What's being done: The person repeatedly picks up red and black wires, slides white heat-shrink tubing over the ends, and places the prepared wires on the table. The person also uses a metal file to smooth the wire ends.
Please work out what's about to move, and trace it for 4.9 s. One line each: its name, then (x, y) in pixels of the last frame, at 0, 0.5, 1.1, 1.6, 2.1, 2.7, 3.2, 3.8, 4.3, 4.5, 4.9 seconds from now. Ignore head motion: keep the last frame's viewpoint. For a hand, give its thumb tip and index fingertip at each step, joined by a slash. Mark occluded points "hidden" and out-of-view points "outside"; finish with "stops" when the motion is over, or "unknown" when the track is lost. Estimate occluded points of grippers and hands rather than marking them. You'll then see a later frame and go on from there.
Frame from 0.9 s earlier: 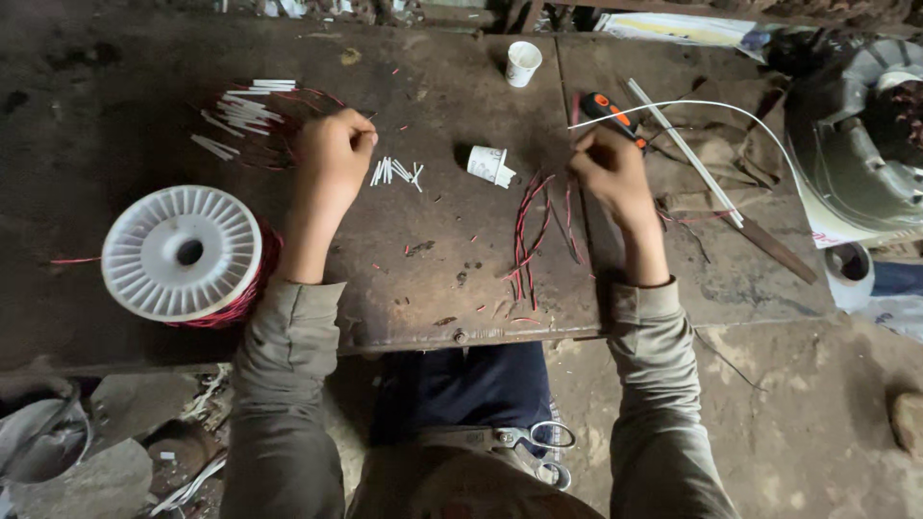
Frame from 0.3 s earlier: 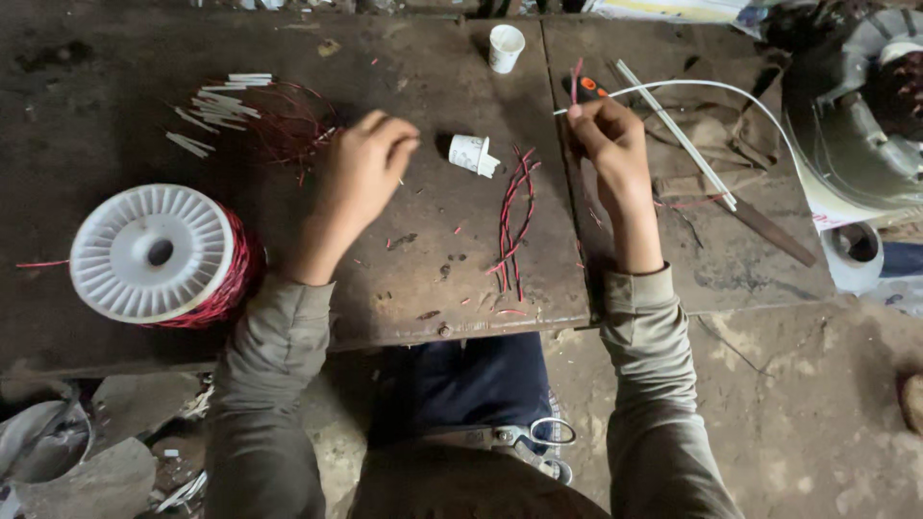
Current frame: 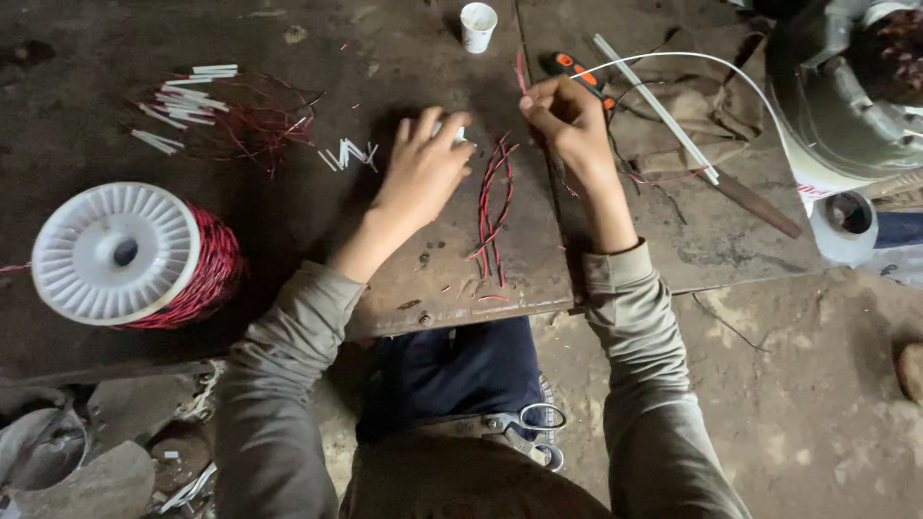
torn white paper cup: (456, 134) (411, 118) (414, 138) stops
twisted red and black wire piece: (549, 151) (535, 129) (507, 117) (459, 139) (447, 156) (449, 159) (449, 148) (468, 158) (467, 161) stops
pair of white heat-shrink sleeves: hidden hidden hidden (406, 110) (413, 115) (419, 119) (415, 118) (424, 126) stops
left hand: (463, 166)/(467, 147) (417, 127)/(410, 115) (416, 122)/(415, 101) (403, 108)/(397, 77) (410, 111)/(403, 85) (416, 116)/(409, 87) (411, 113)/(403, 86) (416, 122)/(404, 107) stops
right hand: (526, 102)/(530, 101) (524, 105)/(528, 107) (512, 121)/(507, 114) (467, 152)/(470, 153) (467, 175)/(461, 172) (466, 174)/(468, 174) (458, 160)/(464, 154) (462, 157)/(470, 154) (460, 160)/(466, 156) stops

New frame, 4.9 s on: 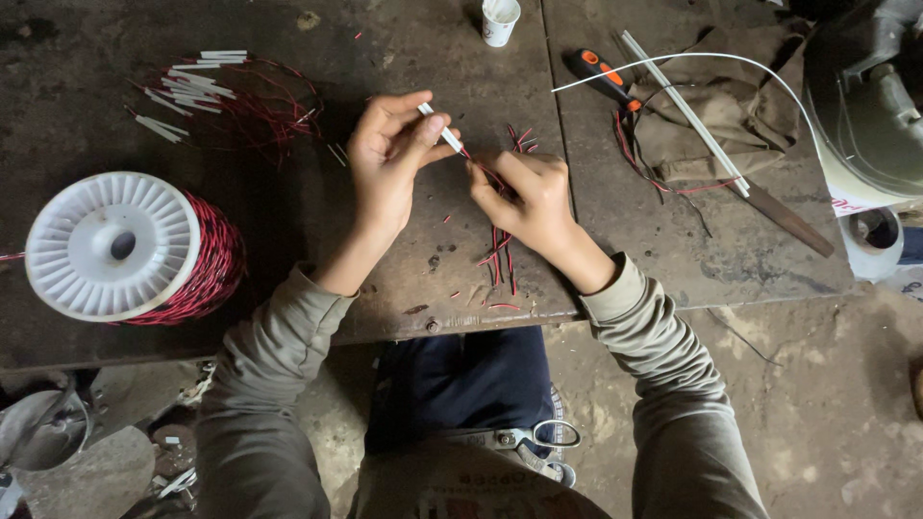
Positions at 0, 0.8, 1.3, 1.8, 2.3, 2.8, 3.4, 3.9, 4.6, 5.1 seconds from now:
twisted red and black wire piece: (483, 170) hidden hidden (512, 231) (511, 248) (499, 250) stops
pair of white heat-shrink sleeves: (441, 128) (464, 131) (485, 145) (497, 182) (454, 213) (443, 217) stops
single white heat-shrink sleeve: hidden hidden hidden hidden hidden hidden (434, 116) (442, 126) (451, 125) (443, 108)
left hand: (436, 124)/(426, 100) (470, 144)/(457, 99) (484, 166)/(485, 122) (497, 182)/(506, 160) (466, 164)/(465, 172) (437, 120)/(428, 109) (411, 87)/(411, 82) (421, 96)/(421, 92) (449, 122)/(436, 94) (454, 121)/(424, 75)
right hand: (475, 168)/(478, 158) (495, 144)/(497, 124) (510, 124)/(514, 101) (617, 117)/(632, 106) (615, 98)/(626, 73) (521, 128)/(516, 102) (470, 159)/(482, 134) (469, 158)/(484, 134) (473, 151)/(499, 114) (500, 133)/(505, 94)

